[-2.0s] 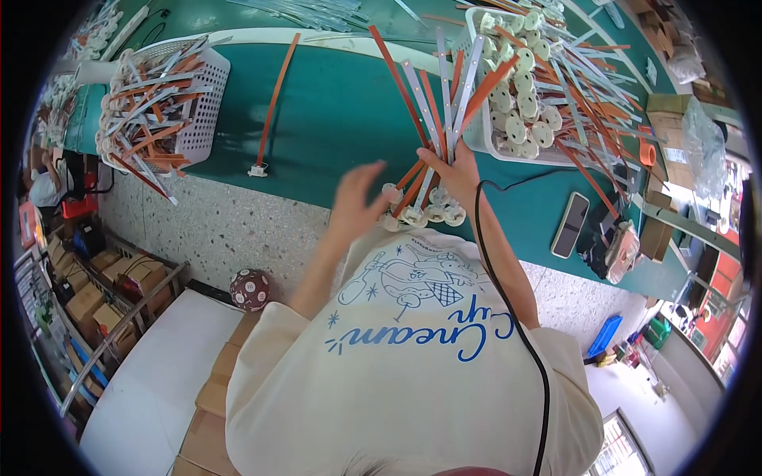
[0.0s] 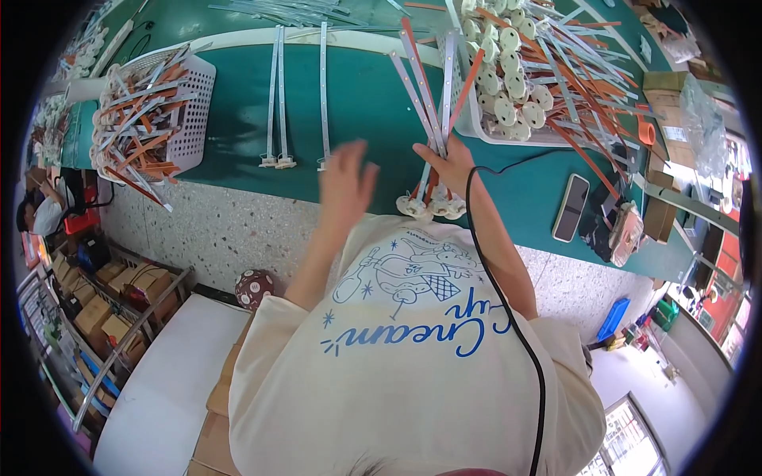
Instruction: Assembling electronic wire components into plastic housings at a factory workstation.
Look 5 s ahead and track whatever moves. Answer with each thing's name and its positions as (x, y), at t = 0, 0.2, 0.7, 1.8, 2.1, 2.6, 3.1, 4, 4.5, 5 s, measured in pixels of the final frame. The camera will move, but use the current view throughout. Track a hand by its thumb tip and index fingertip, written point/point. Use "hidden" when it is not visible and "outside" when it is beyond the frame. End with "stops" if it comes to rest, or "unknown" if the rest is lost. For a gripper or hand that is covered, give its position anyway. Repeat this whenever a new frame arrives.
LED strip with round white base: hidden hidden (368, 106) (329, 86) stops
LED strip with round white base: hidden hidden hidden hidden hidden (280, 76) (300, 75) stops
LED strip with round white base: hidden hidden hidden hidden hidden hidden (422, 127) (326, 81) stops
LED strip with round white base: hidden hidden hidden hidden hidden hidden hidden (435, 121) (312, 94) (324, 94)
left hand: (359, 164)/(348, 142) (410, 203)/(408, 190) (347, 169)/(348, 171) (293, 147)/(283, 140) (407, 198)/(405, 185) (288, 141)/(284, 132) (392, 191)/(394, 188) (410, 198)/(409, 195) (295, 148)/(288, 141) (399, 189)/(402, 192)
right hand: (417, 147)/(434, 149) (415, 149)/(431, 149) (420, 175)/(430, 166) (421, 152)/(423, 142) (413, 144)/(418, 145) (419, 152)/(419, 147) (418, 147)/(411, 144) (419, 133)/(406, 136) (422, 143)/(414, 142) (418, 140)/(413, 137)

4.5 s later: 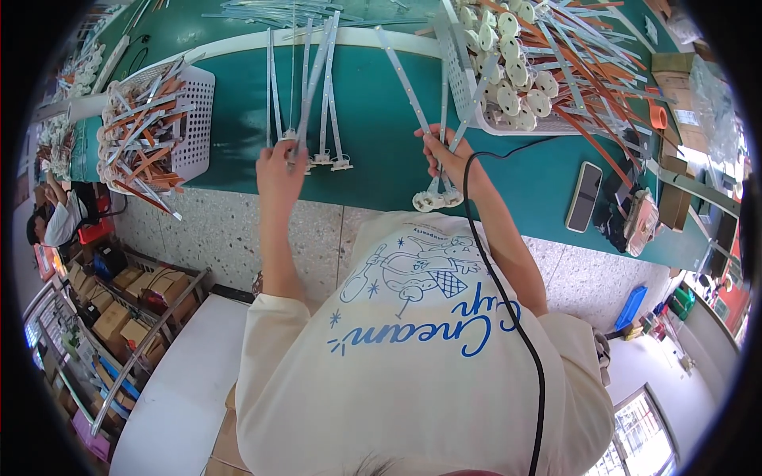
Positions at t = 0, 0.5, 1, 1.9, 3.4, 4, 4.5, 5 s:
LED strip with round white base: hidden (430, 94) (395, 124) (486, 160) stops
LED strip with round white base: hidden (457, 111) (433, 115) (236, 148) hidden hidden hidden hidden
LED strip with round white base: hidden (467, 131) (432, 148) (411, 110) hidden hidden hidden hidden
small bunch of white LED strips with bases: hidden hidden hidden hidden (548, 47) (619, 116) (649, 225) (649, 179)
left hand: (298, 150)/(291, 144) (404, 185)/(409, 188) (367, 166)/(378, 181) (322, 165)/(338, 166) (514, 9)/outside (553, 136)/(558, 117) (534, 7)/outside (524, 40)/(516, 28)
right hand: (426, 137)/(418, 136) (421, 135)/(416, 131) (402, 180)/(396, 166) (387, 124)/(379, 132) (475, 193)/(473, 180) (548, 185)/(542, 158) (604, 202)/(584, 191) (583, 174)/(587, 146)

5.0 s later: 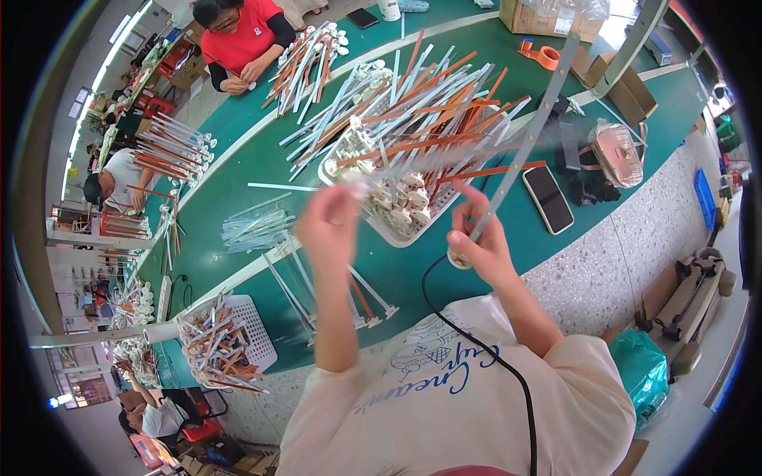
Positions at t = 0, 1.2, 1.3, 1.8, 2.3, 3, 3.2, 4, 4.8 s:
small bunch of white LED strips with bases: (522, 157) (527, 180) (541, 186) (557, 198) (322, 280) (355, 275) stops
left hand: (354, 191)/(347, 187) (442, 231)/(443, 219) (407, 183)/(404, 167) (366, 148)/(366, 146) (357, 331)/(336, 311) (339, 299)/(319, 291) (339, 297)/(325, 292) (348, 296)/(341, 297) (301, 303)/(285, 310)
right hand: (459, 225)/(454, 199) (468, 206)/(456, 210) (491, 195)/(476, 214) (517, 200)/(489, 218) (331, 311)/(332, 308) (372, 286)/(365, 267) (386, 300)/(382, 286) (361, 298)/(355, 287) (388, 298)/(398, 289)

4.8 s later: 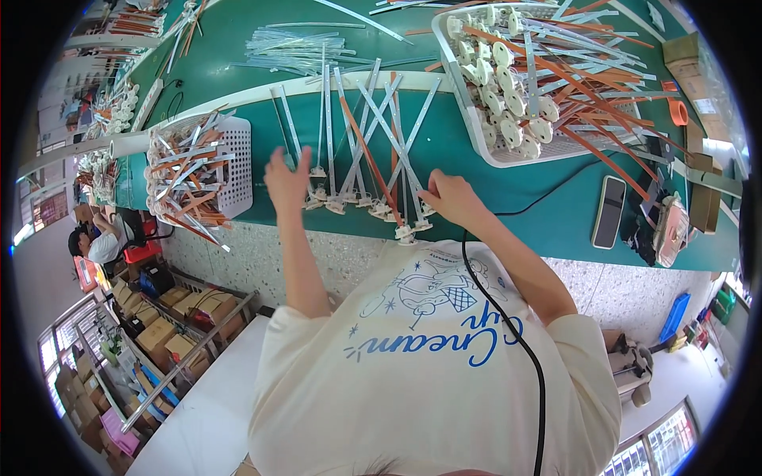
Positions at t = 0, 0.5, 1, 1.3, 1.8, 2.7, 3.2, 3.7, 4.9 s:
small bunch of white LED strips with bases: (395, 155) (398, 158) (378, 150) stops
pair of orange and white LED strips: hidden hidden hidden hidden (530, 23) outside (325, 119) hidden hidden
left hand: (312, 154)/(287, 154) (338, 183)/(331, 157) (352, 151)/(333, 133) (346, 132)/(331, 117) (518, 20)/(521, 7) outside (321, 160)/(314, 154) (517, 24)/(517, 13) (489, 13)/(484, 2)
right hand: (418, 197)/(432, 193) (413, 196)/(429, 196) (385, 161)/(400, 153) (387, 174)/(397, 162) (496, 208)/(490, 200) (503, 211)/(497, 204) (501, 214)/(496, 208) (501, 221)/(497, 213) (504, 222)/(501, 215)

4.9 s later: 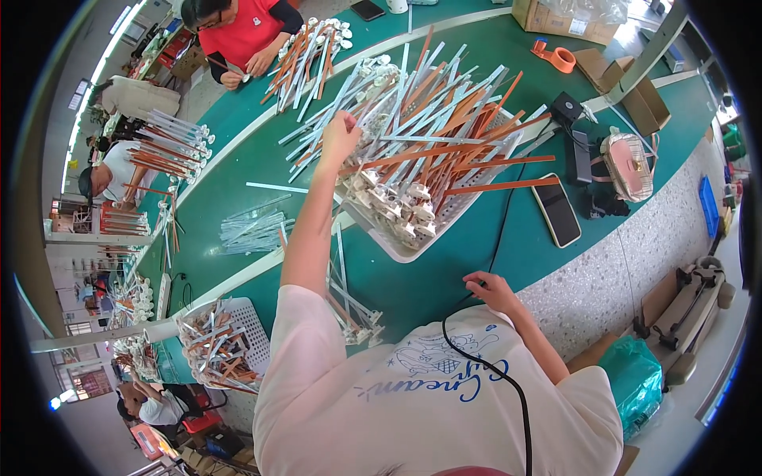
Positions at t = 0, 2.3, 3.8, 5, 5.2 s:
left hand: (360, 131)/(352, 123) (319, 298)/(303, 293) (190, 172)/(211, 170) (388, 158)/(369, 145) (390, 165)/(368, 149)
right hand: (469, 285)/(467, 280) (416, 292)/(411, 283) (458, 295)/(453, 287) (468, 295)/(466, 287) (468, 295)/(465, 287)

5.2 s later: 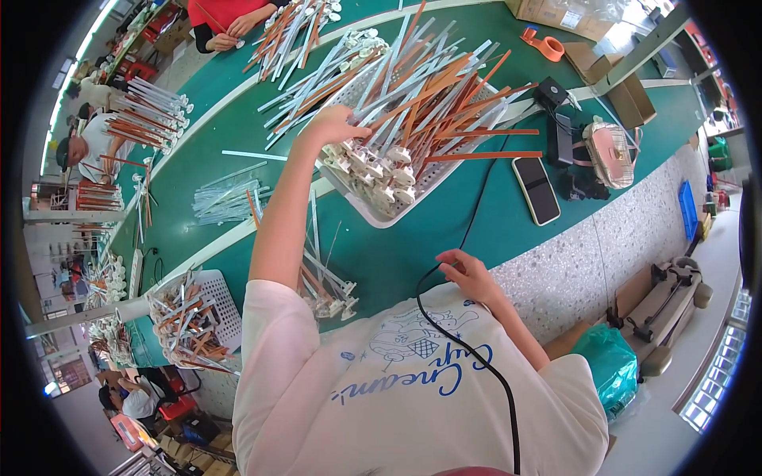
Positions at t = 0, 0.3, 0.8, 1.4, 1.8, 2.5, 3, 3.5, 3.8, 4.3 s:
bunch of orange LED strips with round bases: (387, 95) (364, 91) (232, 33) (257, 75) (309, 95) (329, 141) (307, 174) (278, 260) (268, 252) (262, 240)
left hand: (368, 134)/(346, 118) (344, 119)/(330, 118) (242, 38)/(255, 44) (248, 75)/(288, 61) (321, 89)/(349, 88) (323, 129)/(346, 122) (296, 157)/(310, 152) (298, 280)/(285, 277) (298, 260)/(273, 249) (388, 128)/(374, 121)
right hand: (443, 268)/(441, 260) (445, 265)/(442, 256) (444, 256)/(440, 245) (433, 268)/(429, 258) (418, 225)/(407, 187) (390, 222)/(379, 160) (389, 237)/(368, 201) (452, 264)/(444, 241) (448, 266)/(441, 244) (452, 268)/(446, 250)

